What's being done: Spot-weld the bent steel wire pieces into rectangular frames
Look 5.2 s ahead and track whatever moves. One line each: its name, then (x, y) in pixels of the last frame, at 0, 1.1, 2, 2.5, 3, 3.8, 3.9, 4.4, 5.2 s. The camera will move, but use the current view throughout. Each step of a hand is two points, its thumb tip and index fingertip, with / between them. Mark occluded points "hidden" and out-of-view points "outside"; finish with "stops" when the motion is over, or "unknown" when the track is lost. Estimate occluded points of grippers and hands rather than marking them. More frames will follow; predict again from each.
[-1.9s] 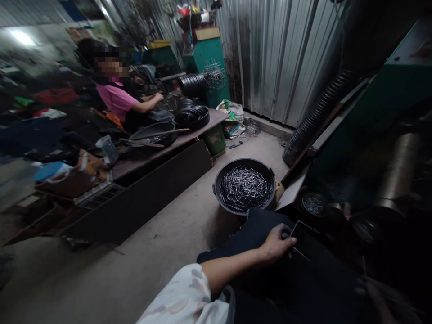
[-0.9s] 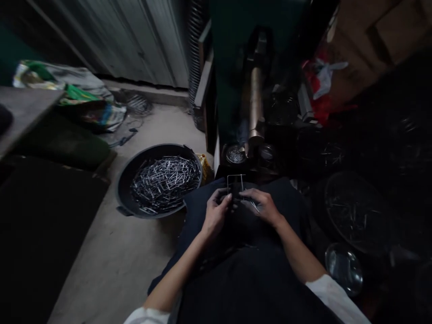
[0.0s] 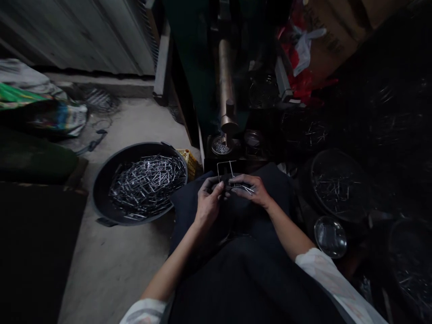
bent steel wire piece: (225, 172) (224, 162) (221, 156) (218, 136) (211, 141) hidden hidden hidden hidden
bent steel wire piece: hidden hidden hidden hidden hidden hidden hidden (218, 184) (225, 168)
bunch of short straight rods: (244, 188) (247, 178) (246, 173) (248, 150) (258, 157) (264, 177) (262, 178) (259, 183) (247, 183)
left hand: (225, 183)/(222, 179) (224, 173)/(221, 171) (222, 166)/(220, 165) (220, 142)/(216, 143) (211, 148)/(207, 148) (239, 227)/(240, 231) (239, 227)/(240, 230) (214, 188)/(213, 189) (226, 177)/(222, 173)
right hand: (233, 192)/(230, 182) (233, 181)/(230, 174) (230, 175)/(229, 165) (233, 148)/(235, 151) (247, 158)/(247, 153) (256, 179)/(256, 176) (256, 180)/(256, 177) (249, 184)/(249, 178) (235, 187)/(231, 175)

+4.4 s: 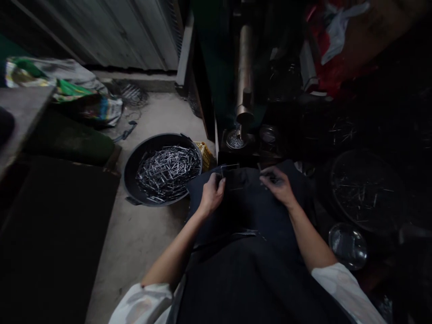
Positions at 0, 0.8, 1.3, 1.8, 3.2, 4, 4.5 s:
bent steel wire piece: (230, 176) (238, 161) (239, 158) (237, 155) (236, 134) (228, 134) hidden
bunch of short straight rods: (271, 178) (259, 177) (261, 175) (259, 170) (261, 149) (272, 153) (280, 191)
left hand: (226, 179)/(225, 181) (238, 169)/(234, 165) (240, 167)/(236, 163) (237, 163)/(234, 160) (235, 138)/(232, 137) (228, 137)/(225, 136) (174, 163)/(172, 163)
right hand: (261, 178)/(261, 173) (246, 180)/(243, 168) (247, 180)/(244, 167) (246, 176)/(243, 163) (247, 149)/(250, 149) (265, 155)/(265, 149) (272, 186)/(273, 184)

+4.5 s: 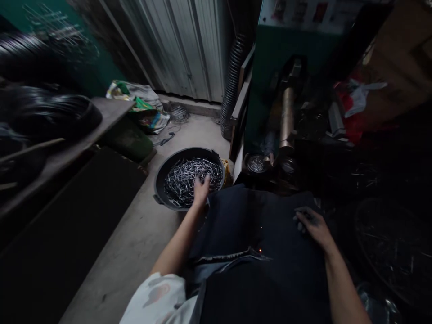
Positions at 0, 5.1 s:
right hand: (295, 212)/(294, 211) (421, 233)/(427, 234)

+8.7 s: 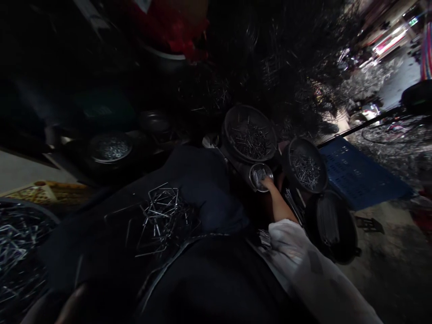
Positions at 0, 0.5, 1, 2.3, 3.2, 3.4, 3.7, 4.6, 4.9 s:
bent steel wire piece: hidden (76, 257) (66, 222) (49, 191) (58, 187) (60, 188) (65, 188) (29, 184) (21, 181)
bunch of short straight rods: hidden hidden hidden (113, 196) (119, 193) (120, 192) (125, 192) (107, 189) (102, 187)

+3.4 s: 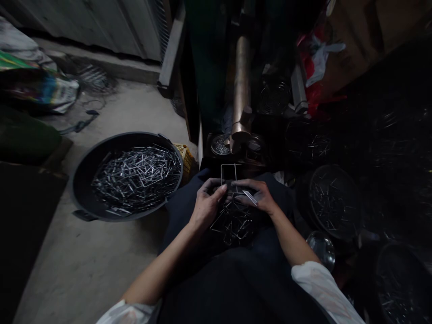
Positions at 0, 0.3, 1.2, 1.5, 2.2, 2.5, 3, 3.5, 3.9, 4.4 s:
bent steel wire piece: (229, 175) (230, 175) (225, 167) (225, 164) (223, 140) (224, 140) (156, 171) hidden hidden hidden
bent steel wire piece: hidden hidden hidden hidden hidden hidden hidden hidden (202, 194) (224, 179)
bunch of short straight rods: (250, 196) (250, 197) (248, 191) (248, 188) (252, 159) (250, 158) (271, 197) (270, 191) (272, 197) (243, 204)
left hand: (228, 187)/(224, 184) (229, 187)/(224, 185) (225, 180)/(221, 177) (224, 177)/(220, 174) (226, 147)/(221, 148) (225, 145)/(220, 147) (161, 165)/(159, 168) (222, 199)/(221, 197) (201, 208)/(201, 205) (223, 189)/(220, 181)
right hand: (237, 200)/(234, 185) (238, 198)/(235, 186) (235, 191)/(232, 178) (234, 188)/(231, 176) (238, 155)/(237, 156) (237, 155)/(237, 154) (263, 195)/(264, 194) (264, 192)/(268, 191) (263, 196)/(262, 196) (232, 201)/(225, 193)

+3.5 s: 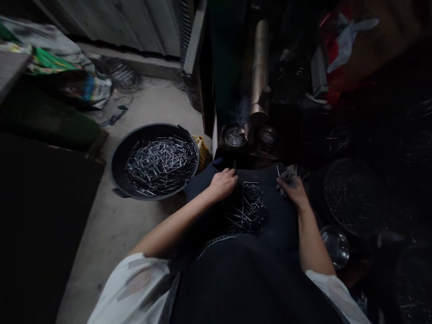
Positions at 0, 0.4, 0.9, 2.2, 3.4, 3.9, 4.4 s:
bent steel wire piece: hidden (217, 177) (238, 163) (240, 150) (239, 126) (236, 149) (234, 169)
bunch of short straight rods: (282, 178) (284, 183) (255, 186) (260, 172) (265, 143) (284, 168) (345, 208)
left hand: (235, 183)/(234, 183) (216, 190)/(217, 188) (237, 172)/(234, 165) (238, 158)/(236, 150) (238, 129)/(235, 125) unknown
right hand: (276, 178)/(280, 179) (275, 182)/(274, 182) (245, 183)/(239, 176) (248, 171)/(244, 161) (252, 141)/(251, 140) (279, 167)/(278, 165) (340, 201)/(344, 203)

